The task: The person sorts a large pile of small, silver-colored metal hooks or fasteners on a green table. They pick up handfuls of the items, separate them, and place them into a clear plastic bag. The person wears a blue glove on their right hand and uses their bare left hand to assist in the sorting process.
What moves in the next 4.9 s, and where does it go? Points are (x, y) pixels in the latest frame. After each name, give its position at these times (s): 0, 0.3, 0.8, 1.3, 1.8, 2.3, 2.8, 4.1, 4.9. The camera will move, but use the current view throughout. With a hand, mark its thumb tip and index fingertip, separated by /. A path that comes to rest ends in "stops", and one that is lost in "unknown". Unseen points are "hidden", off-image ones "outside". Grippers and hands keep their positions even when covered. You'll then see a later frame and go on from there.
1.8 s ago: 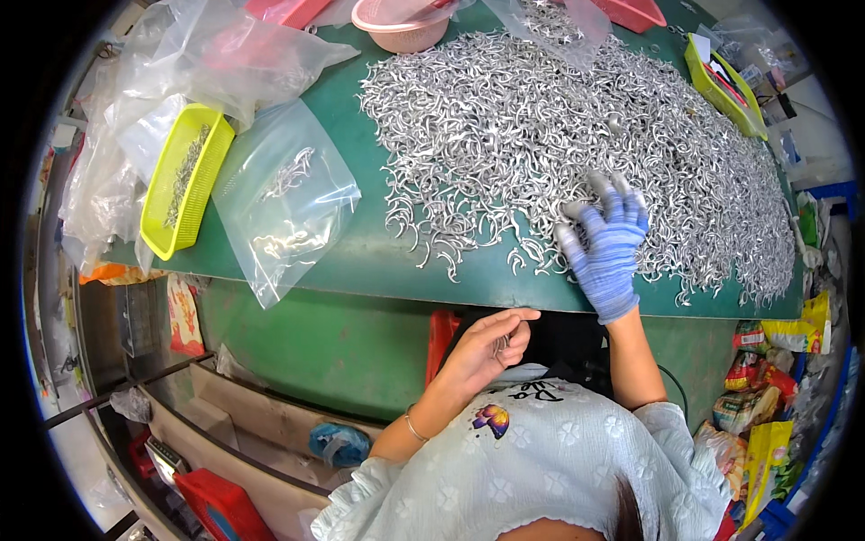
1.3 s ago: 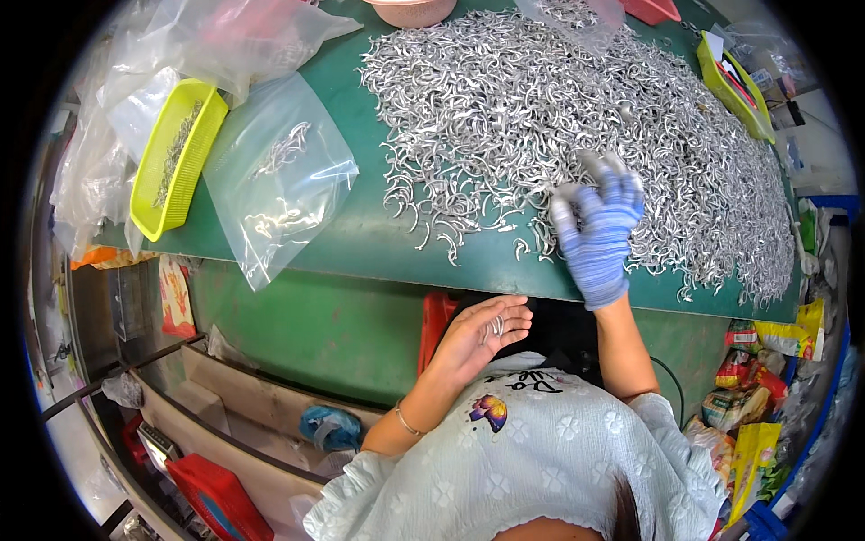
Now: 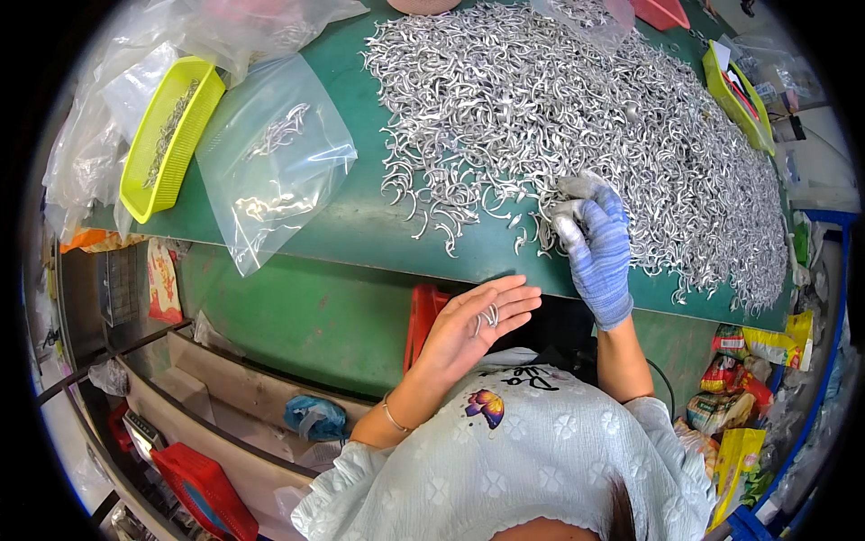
small bunch of silver hooks: (487, 318) (500, 280) (496, 277) (508, 281) (514, 277) (474, 326) (472, 300) stops
left hand: (490, 290)/(519, 279) (499, 247)/(523, 225) (529, 263)/(543, 242) (511, 251)/(528, 227) (516, 248)/(534, 230) (474, 298)/(494, 296) (466, 277)/(501, 280) (466, 271)/(497, 291) (478, 272)/(503, 254)
right hand: (558, 222)/(559, 214) (538, 252)/(540, 238) (528, 262)/(528, 242) (528, 252)/(523, 233) (537, 243)/(529, 225) (502, 230)/(509, 218) (502, 233)/(502, 209) (508, 226)/(513, 208) (526, 216)/(531, 205)

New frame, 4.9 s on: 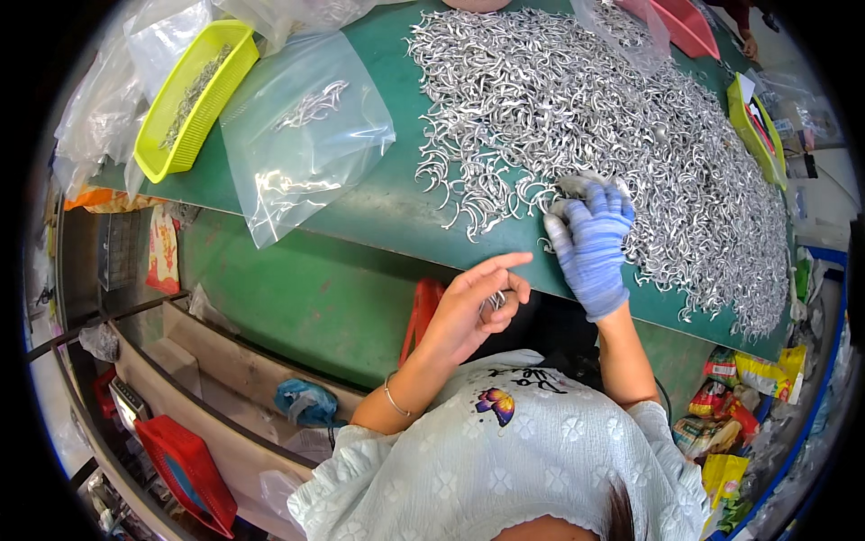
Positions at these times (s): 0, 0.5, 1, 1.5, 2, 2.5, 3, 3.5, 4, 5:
small bunch of silver hooks: (493, 302) (508, 291) (503, 292) (502, 295) (503, 287) (504, 278) (500, 290) (484, 303) (491, 309) (503, 260)
left hand: (502, 269)/(526, 255) (498, 254)/(532, 253) (497, 256)/(533, 253) (500, 264)/(535, 256) (498, 261)/(527, 245) (498, 250)/(522, 235) (494, 256)/(518, 260) (476, 261)/(504, 292) (496, 284)/(520, 267) (543, 239)/(546, 230)
right hand: (552, 220)/(558, 210) (540, 230)/(546, 218) (539, 207)/(549, 196) (546, 208)/(550, 197) (545, 209)/(553, 198) (538, 238)/(544, 226) (533, 208)/(534, 181) (564, 190)/(564, 172) (564, 196)/(569, 180) (567, 230)/(564, 223)

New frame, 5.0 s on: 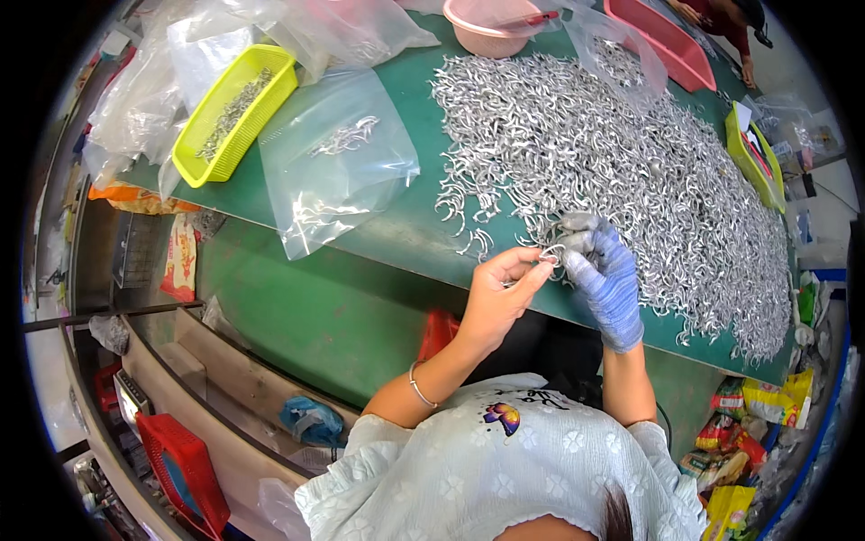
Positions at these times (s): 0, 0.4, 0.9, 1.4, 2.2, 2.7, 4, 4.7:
small bunch of silver hooks: (511, 283) (497, 282) (481, 281) (466, 280) (450, 245) (455, 246) hidden (455, 292)
single curved silver hook: (553, 250) (365, 122) hidden hidden hidden hidden hidden hidden
left hand: (546, 264)/(550, 257) (355, 120)/(360, 123) (364, 120)/(380, 119) (493, 266)/(504, 256) (464, 219)/(467, 206) (467, 219)/(471, 209) (209, 96)/(213, 89) (484, 279)/(490, 261)
right hand: (568, 257)/(565, 250) (574, 250)/(578, 226) (532, 169)/(545, 119) (509, 169)/(504, 140) (498, 88)/(503, 84) (571, 137)/(572, 130) (573, 227)/(576, 201) (511, 167)/(519, 125)

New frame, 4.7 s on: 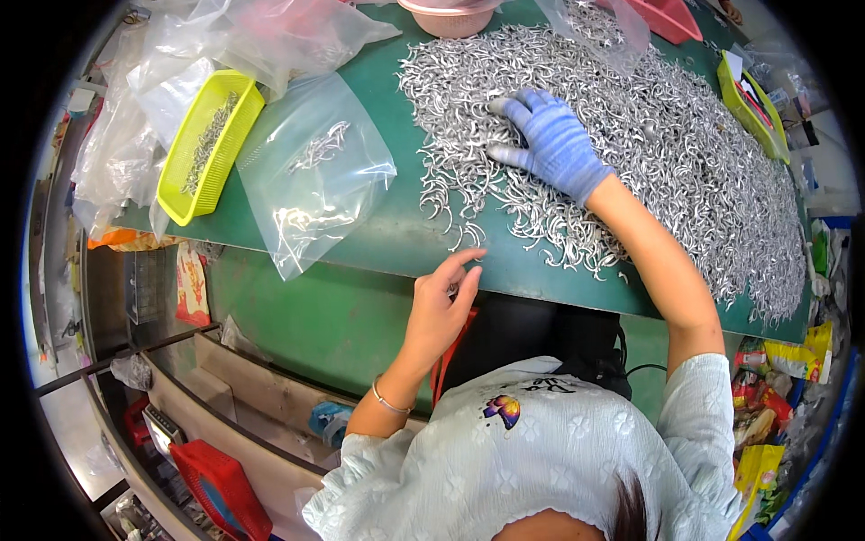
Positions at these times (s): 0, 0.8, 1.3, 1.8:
left hand: (480, 272)/(485, 252) (448, 205)/(448, 195) (440, 209)/(441, 196) (495, 235)/(494, 223)
right hand: (493, 150)/(494, 104) (581, 291)/(579, 226) (485, 170)/(488, 134) (562, 129)/(566, 111)

